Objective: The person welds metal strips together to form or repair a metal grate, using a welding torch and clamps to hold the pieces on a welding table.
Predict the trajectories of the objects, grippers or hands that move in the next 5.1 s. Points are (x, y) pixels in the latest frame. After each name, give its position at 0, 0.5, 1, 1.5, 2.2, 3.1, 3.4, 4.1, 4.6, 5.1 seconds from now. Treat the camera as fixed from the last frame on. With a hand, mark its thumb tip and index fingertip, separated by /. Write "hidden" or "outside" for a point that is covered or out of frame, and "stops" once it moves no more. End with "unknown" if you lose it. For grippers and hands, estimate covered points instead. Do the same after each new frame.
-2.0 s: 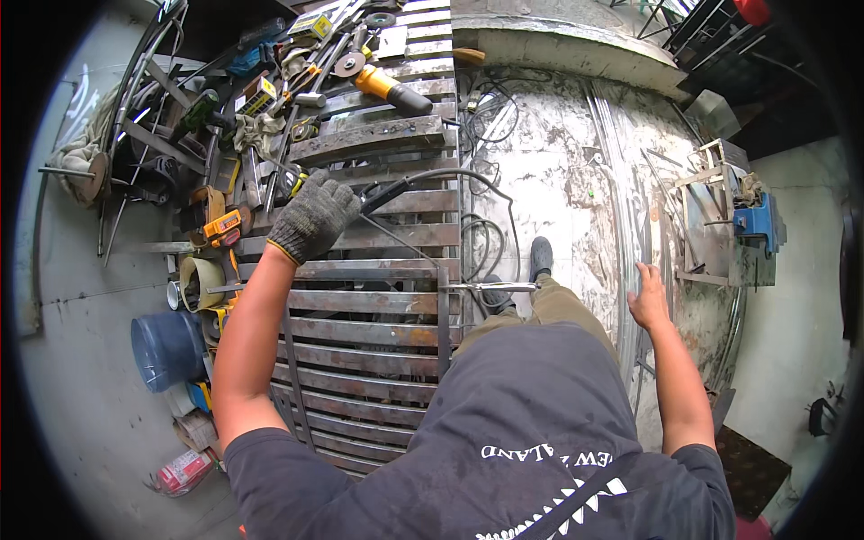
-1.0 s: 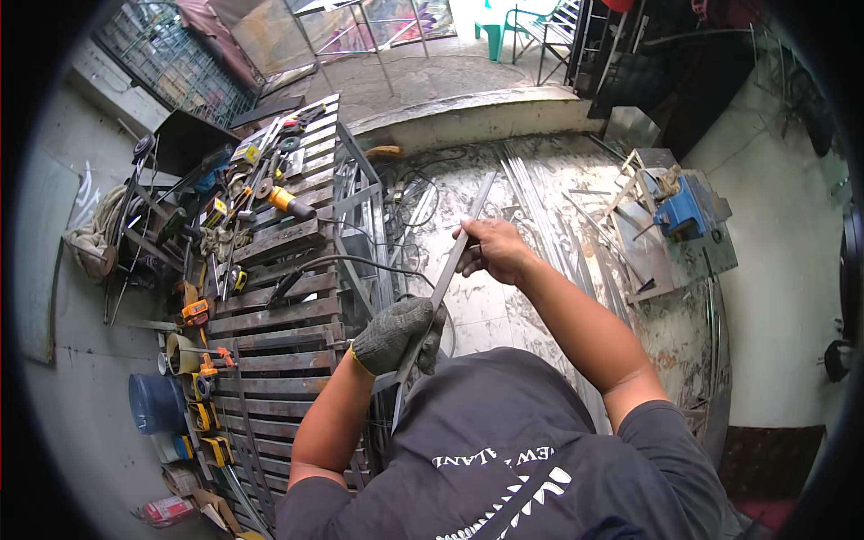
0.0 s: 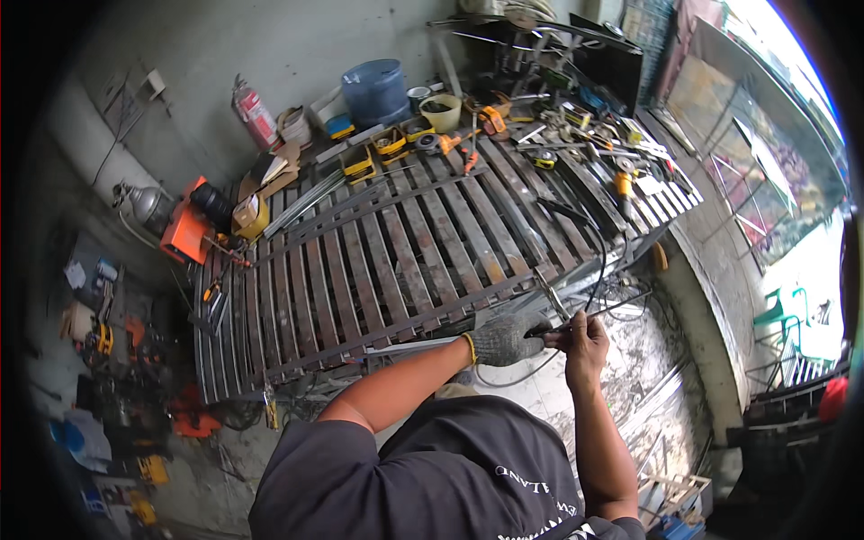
flat steel strip: (567, 328) (390, 230) (312, 214) (307, 208) (319, 204) hidden hidden hidden hidden hidden
flat steel strip: hidden hidden hidden hidden hidden (300, 203) (306, 213) (295, 197) (416, 229) (507, 229)
left hand: (539, 345)/(550, 331) (368, 262)/(365, 260) (283, 225)/(286, 220) (283, 219)/(285, 216) (304, 203)/(294, 205) (298, 214)/(295, 213) (296, 231)/(290, 225) (297, 211)/(287, 213) (399, 238)/(395, 236) (538, 261)/(548, 252)
right hand: (583, 311)/(572, 323) (452, 268)/(456, 264) (531, 263)/(535, 265) (540, 269)/(544, 272) (542, 276)/(548, 280) (558, 312)/(564, 316) (555, 312)/(561, 315) (563, 316)/(567, 318) (512, 265)/(518, 233) (557, 271)/(560, 267)

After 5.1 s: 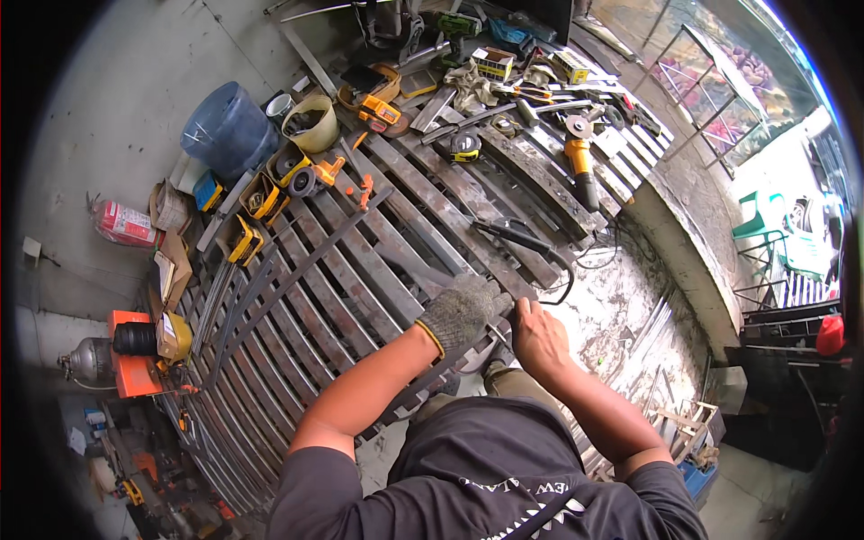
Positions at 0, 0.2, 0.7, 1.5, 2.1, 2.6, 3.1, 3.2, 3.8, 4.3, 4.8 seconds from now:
black welding electrode holder: (513, 236) (513, 236) (509, 238) (542, 365) (513, 358) (514, 355) (513, 355) (513, 355) (513, 355) (511, 357) (590, 384)
flat steel strip: (439, 281) (445, 252) (439, 251) (442, 259) stops
left hand: (490, 315)/(500, 298) (479, 277)/(489, 270) (455, 278)/(468, 271) (464, 307)/(482, 295) stops
right hand: (516, 320)/(520, 311) (498, 296)/(502, 289) (505, 258)/(515, 236) (538, 397)/(555, 365) (503, 399)/(514, 364) (504, 397)/(514, 362) (504, 398)/(513, 364) (504, 397)/(514, 363) (505, 398)/(513, 363) (505, 399)/(511, 364) (579, 405)/(596, 387)

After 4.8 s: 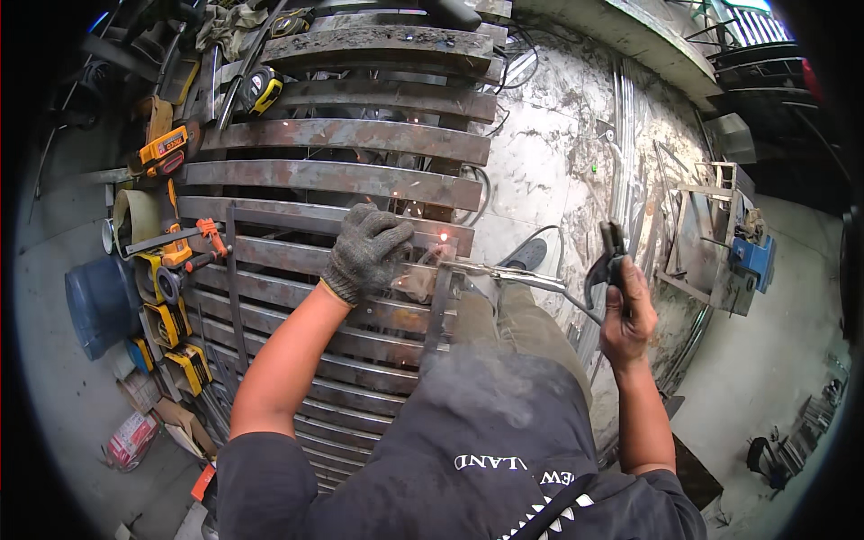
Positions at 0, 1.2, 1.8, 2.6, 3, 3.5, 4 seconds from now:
black welding electrode holder: (616, 265) (712, 6) hidden (173, 59) (212, 132) (280, 149) (293, 157)
flat steel strip: (335, 225) (337, 221) (337, 221) (327, 222) (324, 207) (319, 217) (320, 221)
left hand: (406, 251)/(410, 229) (372, 365)/(347, 365) (477, 390)/(452, 402) (298, 213)/(268, 228) (286, 208)/(264, 224) (297, 218)/(271, 225) (300, 220)/(273, 227)
right hand: (613, 284)/(624, 256) (721, 51)/outside unknown

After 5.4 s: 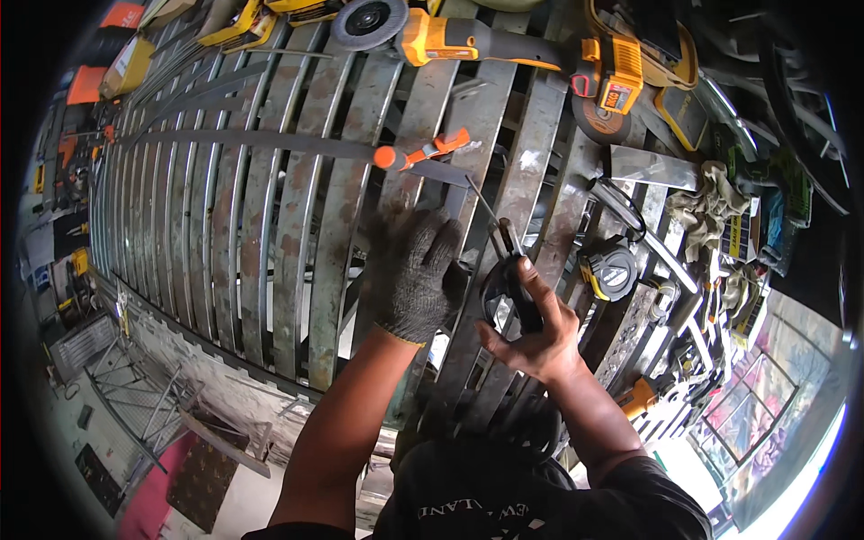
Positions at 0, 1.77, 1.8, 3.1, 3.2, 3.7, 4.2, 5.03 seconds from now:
black welding electrode holder: (516, 281) (521, 275) (524, 277) (482, 512) (483, 505) (446, 492) (355, 481) (397, 260)
flat steel strip: (432, 283) (423, 288) (423, 291) (436, 312) stops
left hand: (442, 262)/(450, 231) (447, 254)/(434, 233) (447, 254)/(434, 234) (257, 401)/(245, 390) (268, 404)/(257, 391) (294, 324)/(300, 306) (396, 287)/(425, 279) (371, 258)/(390, 264)
right hand: (486, 326)/(526, 258) (487, 310)/(534, 248) (490, 312)/(537, 250) (454, 508)/(494, 511) (453, 502)/(497, 502) (418, 486)/(462, 492) (304, 469)/(382, 481) (352, 263)/(420, 251)

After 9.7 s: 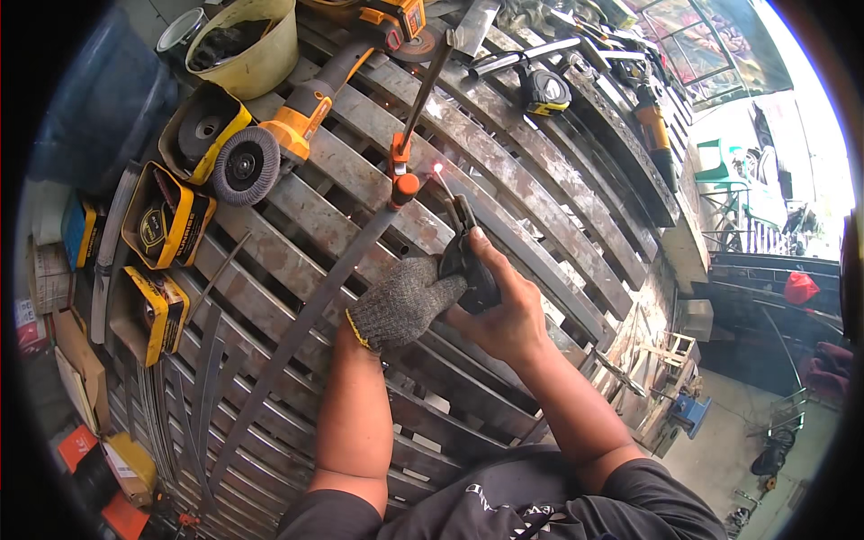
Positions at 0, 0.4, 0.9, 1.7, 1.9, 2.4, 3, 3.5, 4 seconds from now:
black welding electrode holder: (471, 256) (469, 259) (471, 259) (469, 260) (471, 259) (471, 262) (563, 298) (617, 400) (575, 385)
left hand: (456, 288)/(468, 270) (457, 283)/(462, 275) (457, 284)/(469, 278) (454, 284)/(462, 275) (463, 281)/(473, 276) (459, 281)/(466, 275) (469, 311)/(468, 320) (578, 412)/(568, 401) (546, 407)/(555, 394)
right hand: (453, 305)/(473, 227) (453, 294)/(474, 227) (450, 306)/(475, 228) (445, 307)/(466, 232) (451, 306)/(475, 228) (454, 297)/(475, 227) (526, 344)/(576, 281) (583, 428)/(633, 390) (545, 414)/(590, 380)

